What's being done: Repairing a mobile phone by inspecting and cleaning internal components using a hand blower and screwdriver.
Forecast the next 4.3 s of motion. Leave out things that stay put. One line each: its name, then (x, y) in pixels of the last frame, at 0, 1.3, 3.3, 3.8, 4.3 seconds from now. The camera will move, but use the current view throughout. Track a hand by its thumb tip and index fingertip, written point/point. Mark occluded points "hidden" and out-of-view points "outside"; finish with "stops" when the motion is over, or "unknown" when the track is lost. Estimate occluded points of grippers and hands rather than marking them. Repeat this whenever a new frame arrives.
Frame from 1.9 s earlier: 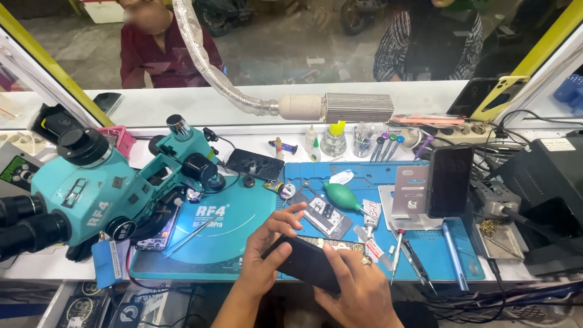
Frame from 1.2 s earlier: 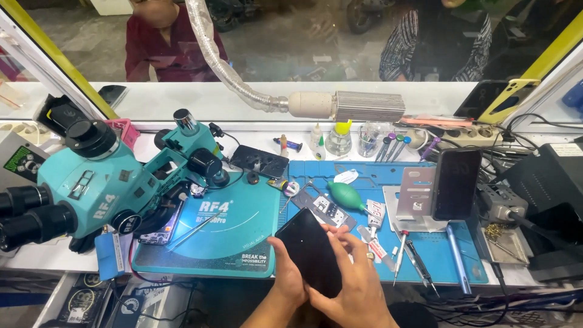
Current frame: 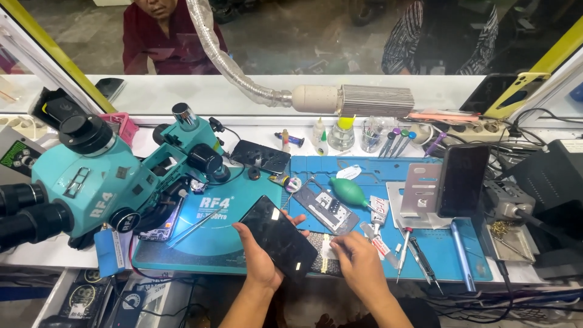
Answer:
black smartphone (screen and board assembly): (278, 238) (285, 267) (291, 273) (308, 244) (307, 241)
left hand: (233, 225)/(286, 213) (221, 278)/(304, 244) (234, 288)/(300, 240) (317, 243)/(303, 216) (332, 250)/(305, 219)
right hand: (333, 246)/(333, 244) (295, 295)/(320, 254) (319, 261)/(318, 245) (319, 276)/(334, 249) (333, 256)/(328, 232)

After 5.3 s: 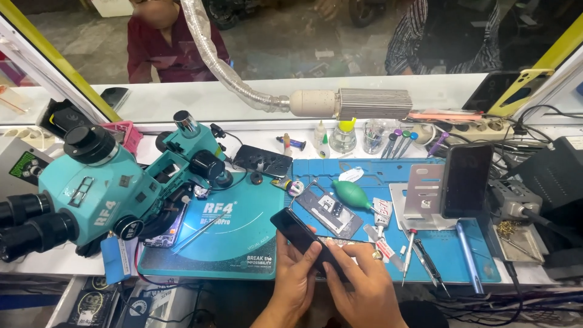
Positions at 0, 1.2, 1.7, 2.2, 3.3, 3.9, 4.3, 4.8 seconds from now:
left hand: (318, 244)/(300, 222) (329, 248)/(292, 210) (332, 249)/(297, 211) (333, 251)/(296, 211) (325, 244)/(294, 208) (330, 245)/(296, 208) stops
right hand: (327, 266)/(329, 241) (335, 259)/(327, 230) (339, 262)/(331, 228) (339, 263)/(327, 229) (332, 263)/(325, 238) (338, 263)/(328, 231) stops

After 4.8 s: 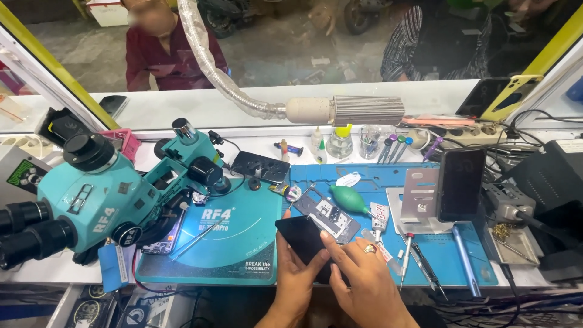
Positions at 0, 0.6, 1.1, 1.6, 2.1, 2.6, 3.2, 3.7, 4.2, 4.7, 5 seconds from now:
black smartphone (screen and board assembly): (305, 243) (308, 246) (309, 250) (296, 269) (303, 247) (305, 242) (303, 239) (301, 241) (303, 238) (309, 240) (313, 241)
left hand: (328, 250)/(288, 213) (329, 254)/(290, 215) (315, 254)/(297, 211) (279, 266)/(323, 219) (327, 256)/(287, 221) (324, 247)/(294, 217) (315, 238)/(296, 222) (326, 249)/(281, 210) (332, 252)/(288, 208) (334, 255)/(287, 219) (335, 260)/(294, 211)
right hand: (336, 266)/(324, 233) (336, 268)/(323, 231) (324, 274)/(320, 236) (318, 288)/(315, 263) (323, 258)/(320, 239) (326, 253)/(320, 233) (342, 269)/(335, 257) (341, 271)/(339, 269) (336, 268)/(335, 259) (340, 269)/(340, 257) (343, 269)/(344, 256)

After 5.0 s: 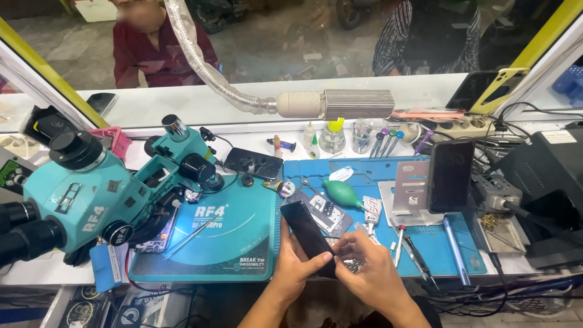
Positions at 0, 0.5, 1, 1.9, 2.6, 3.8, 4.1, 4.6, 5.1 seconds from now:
black smartphone (screen and board assembly): (307, 235) (309, 236) (307, 237) (308, 232) (308, 241) (293, 234) (295, 234) (297, 237) (290, 233)
left hand: (329, 254)/(288, 206) (338, 259)/(285, 205) (337, 259)/(284, 206) (311, 231)/(306, 216) (330, 262)/(307, 205) (295, 229)/(266, 200) (295, 228)/(265, 199) (296, 231)/(266, 201) (294, 233)/(258, 202)
right hand: (336, 262)/(337, 249) (337, 258)/(339, 245) (336, 255)/(338, 247) (326, 263)/(328, 243) (313, 227)/(332, 236) (326, 250)/(320, 243) (329, 263)/(324, 258) (324, 264)/(320, 260) (382, 257)/(384, 260)

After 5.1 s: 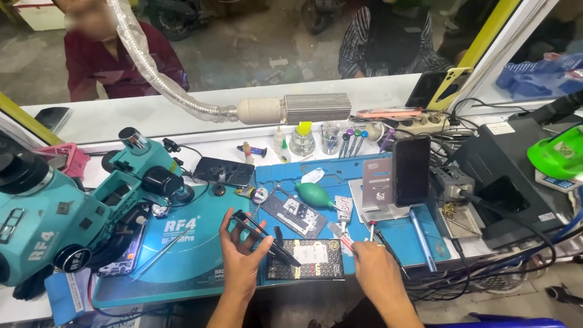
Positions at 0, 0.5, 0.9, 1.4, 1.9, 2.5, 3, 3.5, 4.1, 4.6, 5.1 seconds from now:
black smartphone (screen and board assembly): (265, 240) (259, 242) (259, 244) (260, 245) (258, 246) (261, 248) (257, 244) (273, 248) (268, 250) (264, 250) (258, 252)
black phone mid-frame: (268, 236) (262, 238) (262, 239) (263, 240) (262, 242) (263, 244) (260, 239) (277, 242) (281, 236) (296, 219) (300, 217)
thin flat metal pry tool with red label: (344, 240) (347, 246) (356, 241) (329, 257) (301, 273) (342, 253) (343, 246) (359, 241) (359, 241) (359, 241) hidden
left hand: (269, 239)/(231, 211) (259, 235)/(222, 217) (259, 236)/(224, 222) (260, 238)/(225, 225) (260, 240)/(226, 229) (256, 245)/(225, 224) (252, 235)/(223, 212) (267, 240)/(239, 206) (266, 243)/(240, 205) (252, 246)/(234, 204) (240, 237)/(238, 212)
right hand: (357, 255)/(359, 258) (355, 253)/(350, 247) (339, 249)/(341, 246) (308, 261)/(312, 260) (299, 272)/(301, 262) (350, 262)/(338, 259) (336, 260)/(357, 230) (300, 269)/(303, 235) (312, 254)/(309, 229) (330, 239)/(317, 224) (333, 237)/(321, 218)

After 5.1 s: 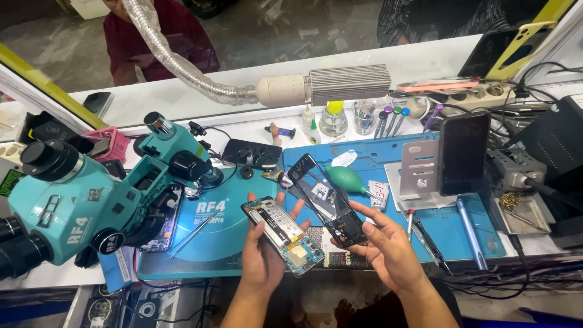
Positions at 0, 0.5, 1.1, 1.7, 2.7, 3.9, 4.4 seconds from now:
black smartphone (screen and board assembly): (282, 236) (296, 242) (301, 240) (314, 242) (293, 227) stops
black phone mid-frame: (327, 200) (336, 192) (342, 189) (344, 186) (316, 203) (319, 253) (324, 267)
left hand: (263, 220)/(263, 194) (294, 224)/(262, 208) (305, 230)/(259, 207) (323, 236)/(275, 208) (306, 223)/(299, 207) (287, 227)/(343, 234) (302, 266)/(326, 222)
right hand: (363, 224)/(350, 202) (377, 217)/(358, 198) (385, 215)/(358, 201) (392, 206)/(357, 191) (376, 197)/(355, 203) (357, 213)/(347, 203) (353, 235)/(354, 208)

